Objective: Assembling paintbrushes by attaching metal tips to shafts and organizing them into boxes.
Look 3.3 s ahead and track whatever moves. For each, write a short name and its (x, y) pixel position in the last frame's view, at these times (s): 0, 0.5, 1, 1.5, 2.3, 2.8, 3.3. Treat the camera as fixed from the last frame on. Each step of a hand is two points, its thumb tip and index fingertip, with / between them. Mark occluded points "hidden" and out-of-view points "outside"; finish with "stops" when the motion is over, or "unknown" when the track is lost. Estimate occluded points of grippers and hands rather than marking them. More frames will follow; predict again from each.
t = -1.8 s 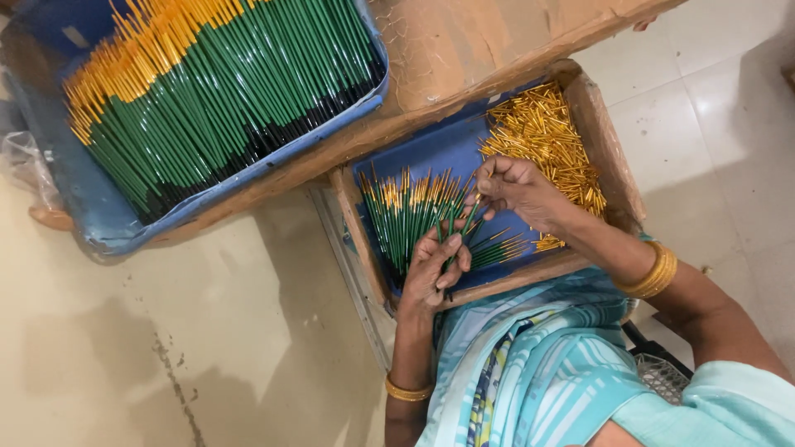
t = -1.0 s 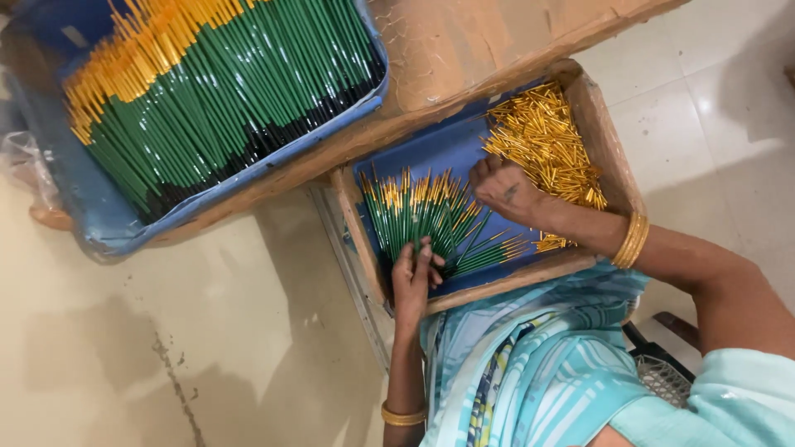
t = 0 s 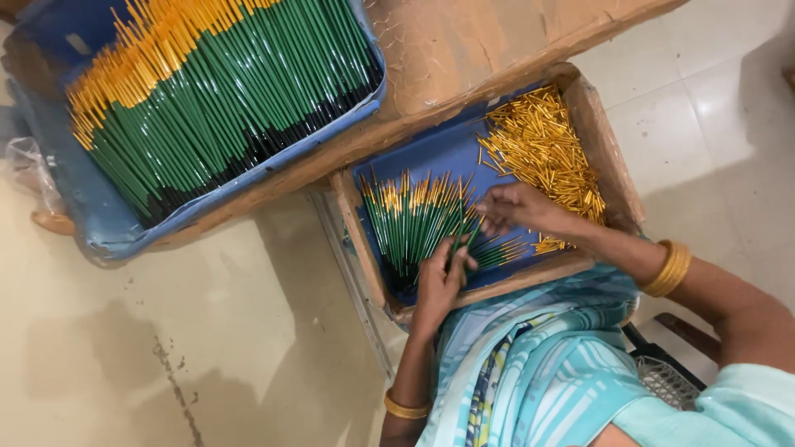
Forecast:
green paintbrush: hidden (437, 239) (464, 240) hidden hidden hidden hidden
left hand: (466, 248)/(470, 238) (438, 246)/(434, 230) (459, 245)/(467, 235) (492, 258)/(495, 234) (430, 239)/(429, 225) (235, 132)/(233, 98) outside
right hand: (484, 209)/(483, 217) (470, 156)/(478, 149) (479, 204)/(480, 207) (529, 250)/(514, 219) (485, 66)/(478, 29) outside outside

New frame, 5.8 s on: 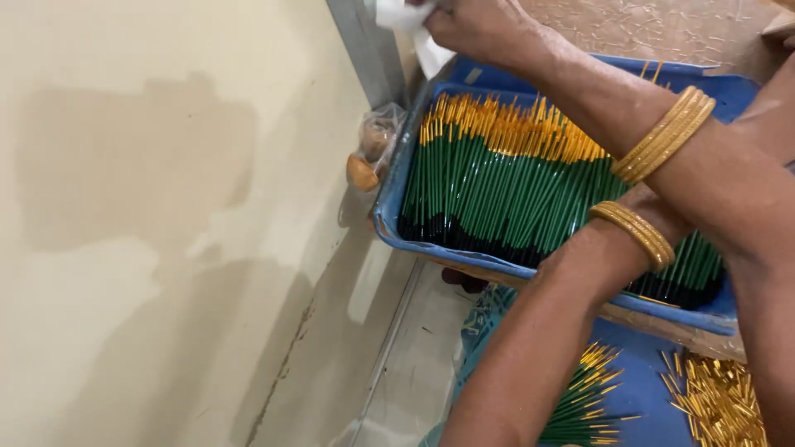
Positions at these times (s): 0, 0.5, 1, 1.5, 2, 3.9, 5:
white wrapping paper: (416, 27) (359, 117) (352, 112) (370, 103) (414, 90) (408, 115) (408, 115)
bundle of bare green brush shafts: hidden hidden hidden hidden hidden outside (565, 418)
left hand: (487, 154)/(493, 124) (448, 206)/(450, 180) (441, 211)/(441, 185) (475, 172)/(475, 140) (695, 132)/(717, 97) outside outside/(597, 430)
right hand: (423, 32)/(416, 20) (350, 189)/(357, 182) (350, 171)/(330, 147) (354, 163)/(376, 143) (403, 152)/(407, 143) outside (544, 439)/(535, 427)

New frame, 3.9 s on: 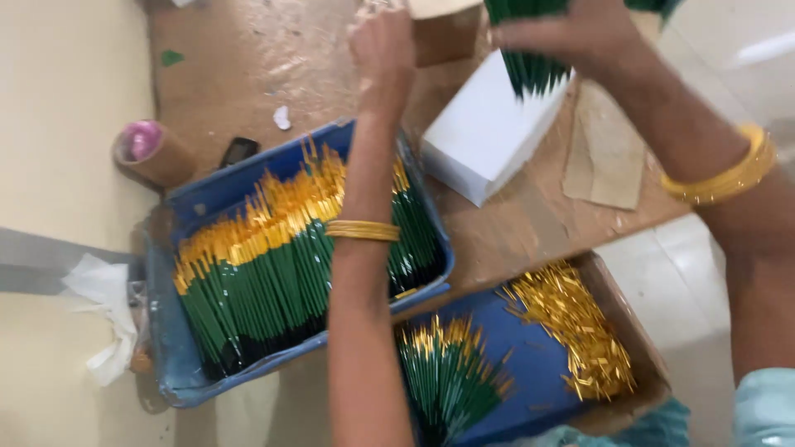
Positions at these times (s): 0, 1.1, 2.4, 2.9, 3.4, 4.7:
bundle of bare green brush shafts: (532, 43) (506, 351) (489, 371) (493, 370) (483, 368) (494, 371)
left hand: (394, 19)/(396, 19) (528, 362)/(527, 339) (492, 359)/(488, 346) (496, 362)/(490, 346) (500, 364)/(492, 349) (501, 368)/(493, 350)
right hand: (504, 55)/(501, 12) (509, 379)/(500, 376) (535, 386)/(509, 376) (536, 381)/(509, 376) (541, 368)/(536, 372) (537, 390)/(509, 381)

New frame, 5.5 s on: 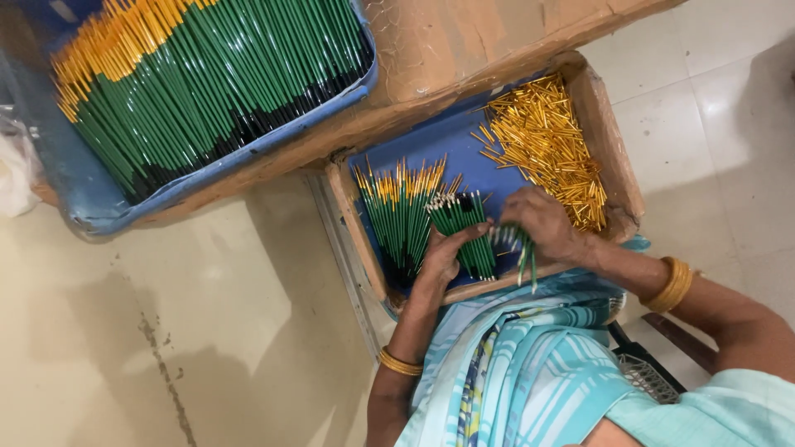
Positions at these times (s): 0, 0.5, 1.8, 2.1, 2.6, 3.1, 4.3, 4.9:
bundle of bare green brush shafts: (465, 233) (467, 236) (467, 237) (465, 233) (469, 236) (477, 239) (474, 233) (480, 239)
right hand: (507, 228)/(504, 215) (508, 192)/(504, 198) (511, 245)/(485, 236) (507, 237)/(488, 225) (508, 194)/(505, 200) (516, 274)/(483, 241) (502, 210)/(503, 214) (527, 273)/(498, 241)

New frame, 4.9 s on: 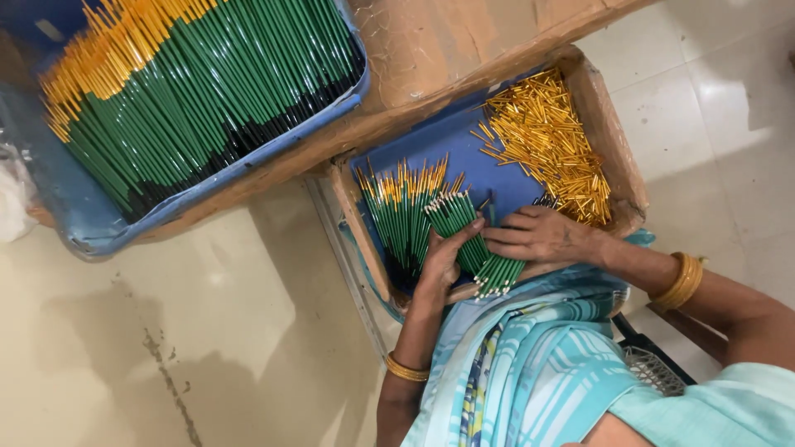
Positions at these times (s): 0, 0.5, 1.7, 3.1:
bundle of bare green brush shafts: (472, 241) (478, 226) (465, 235) (471, 232)
right hand: (520, 273)/(490, 242) (481, 224)/(482, 210) (493, 239)/(490, 217) (501, 229)/(493, 211)

